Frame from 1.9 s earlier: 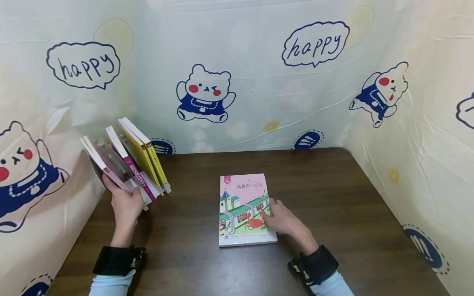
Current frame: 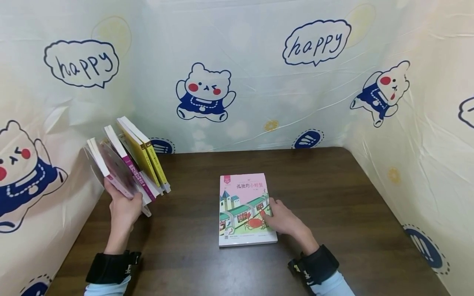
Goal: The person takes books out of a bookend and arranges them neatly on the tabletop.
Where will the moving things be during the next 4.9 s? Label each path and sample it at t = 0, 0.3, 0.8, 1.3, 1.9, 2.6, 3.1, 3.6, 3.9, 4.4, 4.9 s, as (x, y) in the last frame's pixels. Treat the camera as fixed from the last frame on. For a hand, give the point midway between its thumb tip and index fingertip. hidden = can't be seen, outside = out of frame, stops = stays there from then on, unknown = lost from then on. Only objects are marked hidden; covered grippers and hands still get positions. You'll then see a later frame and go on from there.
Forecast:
pink storybooks with cartoon people on the cover: (115, 174) (115, 174) (115, 174) (114, 175) (114, 175) (113, 175) (111, 174) (110, 175) (110, 175) (107, 174) (104, 175)

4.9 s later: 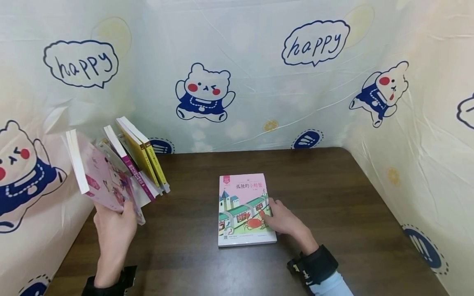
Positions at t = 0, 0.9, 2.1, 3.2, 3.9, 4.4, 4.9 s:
pink storybooks with cartoon people on the cover: (104, 175) (107, 177) (120, 179) (145, 176) (161, 176) (173, 178) (179, 179)
left hand: (107, 191) (111, 196) (127, 199) (147, 198) (161, 196) (171, 196) (175, 196)

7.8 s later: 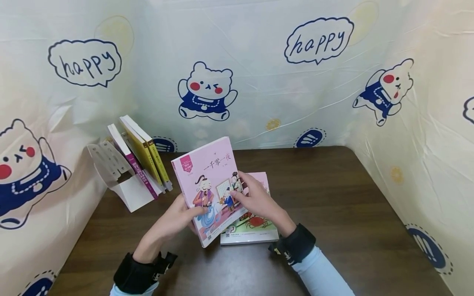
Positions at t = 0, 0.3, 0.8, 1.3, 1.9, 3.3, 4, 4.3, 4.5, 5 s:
pink storybooks with cartoon people on the cover: (212, 189) (212, 189) (214, 186) (216, 187) (220, 187) (231, 192) (238, 194) (240, 195) (241, 196) (245, 199)
left hand: (201, 196) (198, 191) (199, 186) (194, 179) (193, 185) (199, 187) (203, 191) (206, 193) (208, 193) (213, 196)
right hand: (223, 184) (223, 183) (225, 182) (227, 184) (233, 184) (242, 191) (250, 192) (253, 193) (253, 195) (256, 197)

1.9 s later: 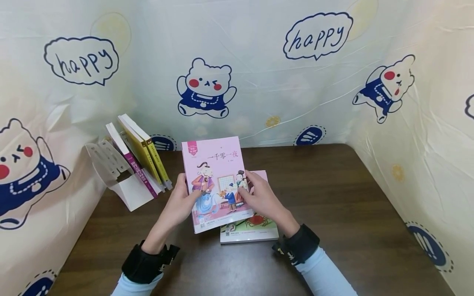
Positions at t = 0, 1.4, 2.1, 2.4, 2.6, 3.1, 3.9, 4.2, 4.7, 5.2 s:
pink storybooks with cartoon people on the cover: (218, 183) (230, 189) (236, 191) (238, 192) (240, 193) (243, 196) (246, 200) stops
left hand: (191, 181) (198, 183) (202, 187) (205, 189) (206, 189) (211, 192) (218, 199) (219, 200) stops
right hand: (231, 180) (240, 188) (248, 189) (251, 190) (252, 191) (255, 194) (258, 199) (258, 200) stops

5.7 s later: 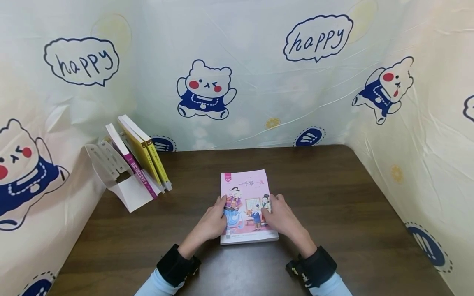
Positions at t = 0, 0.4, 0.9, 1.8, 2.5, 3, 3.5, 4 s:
left hand: (219, 204) (219, 204) (219, 205) (219, 205) (189, 186) (145, 180) (129, 173) (128, 170)

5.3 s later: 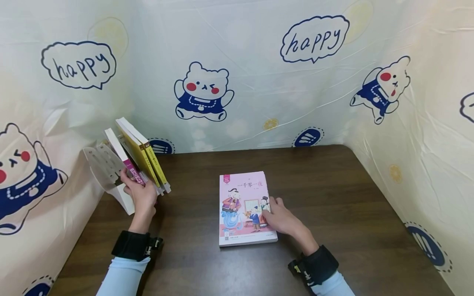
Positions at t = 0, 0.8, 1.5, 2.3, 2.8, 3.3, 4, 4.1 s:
book with magenta spine: (130, 166) (131, 167) (133, 169) (133, 170) (135, 173) stops

